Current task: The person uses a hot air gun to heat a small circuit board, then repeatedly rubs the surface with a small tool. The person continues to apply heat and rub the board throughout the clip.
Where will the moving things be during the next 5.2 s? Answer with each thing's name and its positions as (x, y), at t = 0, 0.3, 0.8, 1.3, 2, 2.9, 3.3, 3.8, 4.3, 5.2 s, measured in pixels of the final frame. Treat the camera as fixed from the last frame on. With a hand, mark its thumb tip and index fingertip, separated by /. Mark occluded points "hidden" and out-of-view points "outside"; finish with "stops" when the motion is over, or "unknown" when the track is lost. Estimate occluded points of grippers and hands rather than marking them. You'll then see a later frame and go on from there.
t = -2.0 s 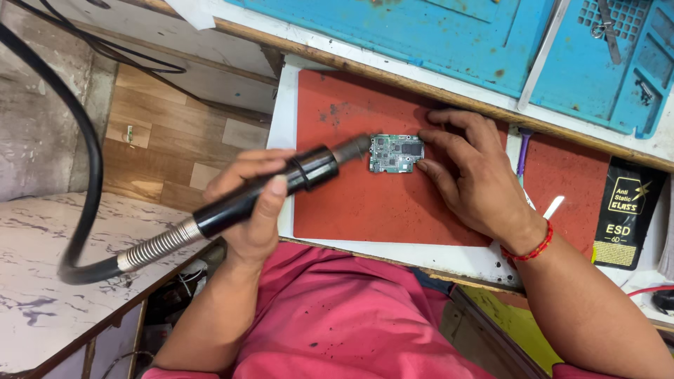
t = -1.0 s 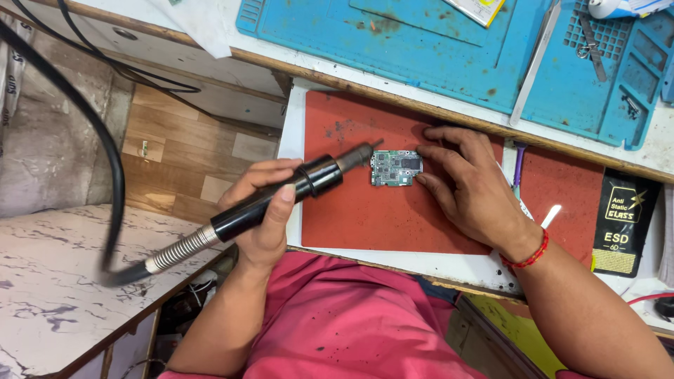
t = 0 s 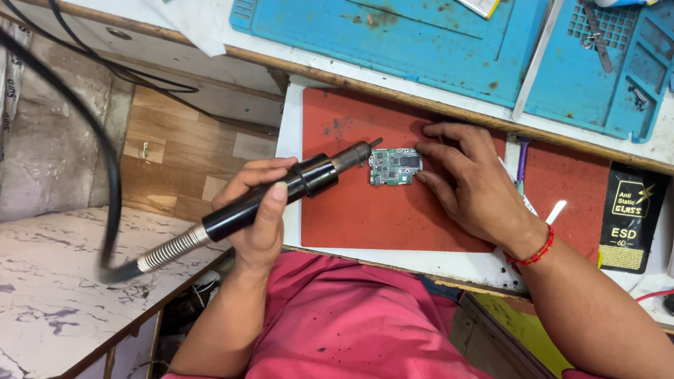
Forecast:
black hot air gun handpiece: (272, 197) (277, 206) (282, 211) (297, 222) (281, 210) (294, 215) (287, 203) (294, 212) (285, 212) (344, 231)
left hand: (273, 190)/(276, 175) (289, 201)/(291, 183) (298, 206)/(299, 185) (319, 222)/(315, 200) (298, 201)/(295, 183) (312, 217)/(310, 195) (300, 194)/(298, 181) (313, 209)/(310, 195) (308, 206)/(304, 189) (339, 257)/(335, 205)
right hand: (422, 179)/(419, 146) (420, 180)/(418, 145) (420, 179)/(416, 144) (418, 179)/(417, 145) (421, 172)/(420, 138) (418, 181)/(415, 146) (419, 181)/(416, 148) (418, 181)/(415, 147) (421, 176)/(420, 143) (393, 234)/(378, 189)

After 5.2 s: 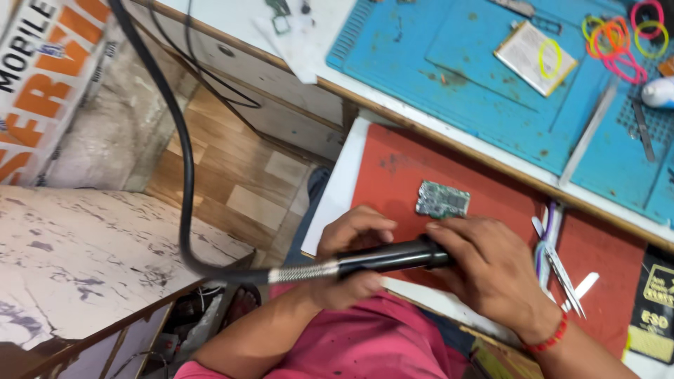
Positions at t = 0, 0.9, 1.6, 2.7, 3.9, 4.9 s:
black hot air gun handpiece: (398, 257) outside (233, 26) stops
small green circuit board: (442, 201) (442, 201) (442, 201) (446, 213) (445, 213) (445, 221)
purple toothbrush: (546, 242) (546, 242) (544, 272) (458, 242) (468, 222) (457, 243)
left hand: (387, 281)/(389, 232) outside (420, 215)/(414, 180) (429, 239)/(425, 195) (426, 234)/(421, 196) (426, 242)/(420, 198)
right hand: (431, 272)/(428, 225) (449, 263)/(452, 237) (547, 262)/(571, 253) (458, 270)/(458, 240) (485, 277)/(469, 227) (477, 287)/(455, 230)

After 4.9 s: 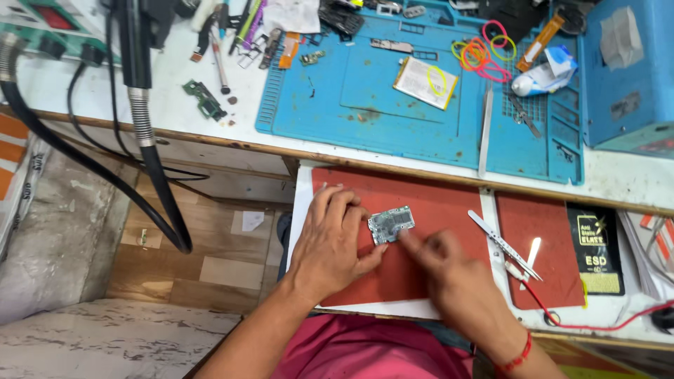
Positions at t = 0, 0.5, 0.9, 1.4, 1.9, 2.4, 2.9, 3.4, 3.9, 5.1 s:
purple toothbrush: (406, 240) (396, 252) (406, 228) (391, 244) (398, 238) (420, 219) (415, 235) (406, 213) (424, 227) (407, 238)
right hand: (437, 272)/(403, 230) (435, 282)/(398, 246) (436, 266)/(407, 230) (430, 273)/(392, 233) (436, 271)/(400, 236) (452, 259)/(423, 224) (450, 271)/(418, 232) (436, 261)/(407, 221) (448, 266)/(425, 222) (436, 269)/(406, 231)

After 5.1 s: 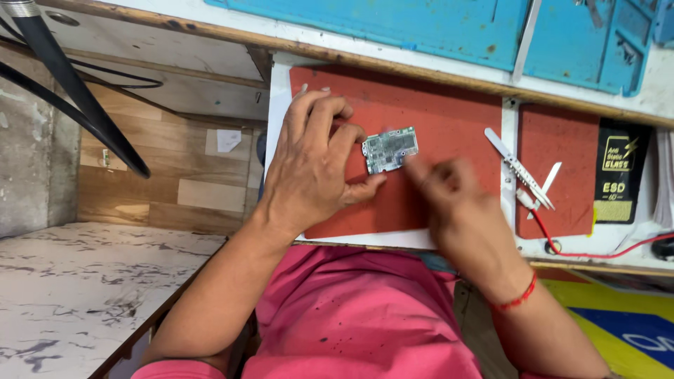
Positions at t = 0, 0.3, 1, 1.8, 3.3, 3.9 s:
purple toothbrush: (411, 163) (395, 175) (395, 161) (417, 152) (396, 170) (420, 146)
right hand: (439, 199)/(409, 155) (432, 208)/(398, 168) (432, 201)/(397, 160) (441, 191)/(418, 146) (431, 205)/(399, 165) (443, 188)/(421, 151)

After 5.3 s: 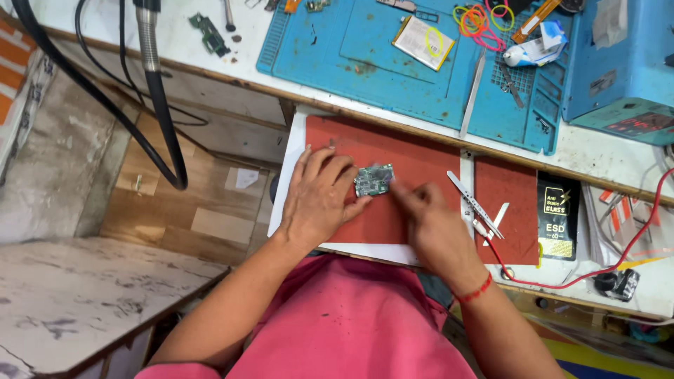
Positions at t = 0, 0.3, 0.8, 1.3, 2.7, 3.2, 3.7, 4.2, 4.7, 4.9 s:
purple toothbrush: (393, 185) (396, 189) (383, 196) (370, 203) (374, 192) (371, 192) (386, 180) (389, 173) (389, 184) (378, 192)
right hand: (414, 215)/(393, 186) (424, 219)/(396, 189) (413, 230)/(384, 194) (399, 238)/(371, 197) (399, 221)/(373, 185) (399, 222)/(373, 188) (416, 213)/(388, 179) (415, 211)/(391, 173) (407, 222)/(389, 177) (407, 226)/(382, 185)

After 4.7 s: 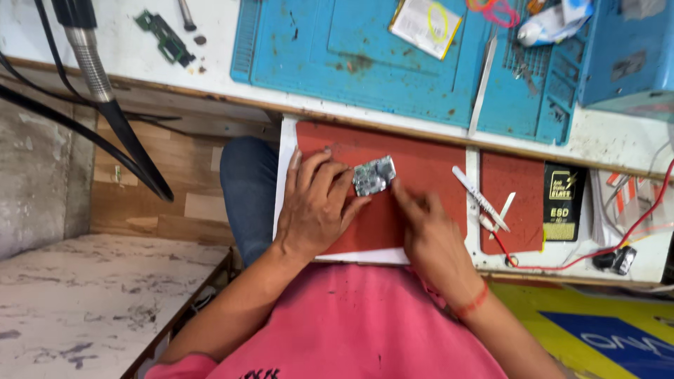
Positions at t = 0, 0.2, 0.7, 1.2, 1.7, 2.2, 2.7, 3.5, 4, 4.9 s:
small green circuit board: (374, 176) (377, 177) (380, 175) (381, 175) (381, 176) (379, 175) (380, 187) (378, 191) (382, 185) (377, 181)
purple toothbrush: (394, 184) (383, 192) (393, 182) (393, 182) (401, 175) (402, 173) (405, 178) (393, 185) (385, 198) (401, 176)
left hand: (365, 201)/(351, 172) (370, 200)/(353, 167) (370, 202)/(351, 167) (371, 200)/(355, 166) (372, 201)/(354, 169) (372, 199)/(354, 169) (372, 209)/(349, 172) (374, 215)/(354, 183) (373, 209)/(352, 178) (372, 208)/(351, 178)
right hand: (415, 222)/(394, 177) (415, 226)/(387, 186) (422, 215)/(395, 179) (421, 216)/(394, 179) (424, 208)/(401, 175) (423, 205)/(401, 171) (426, 215)/(402, 175) (418, 224)/(391, 188) stops

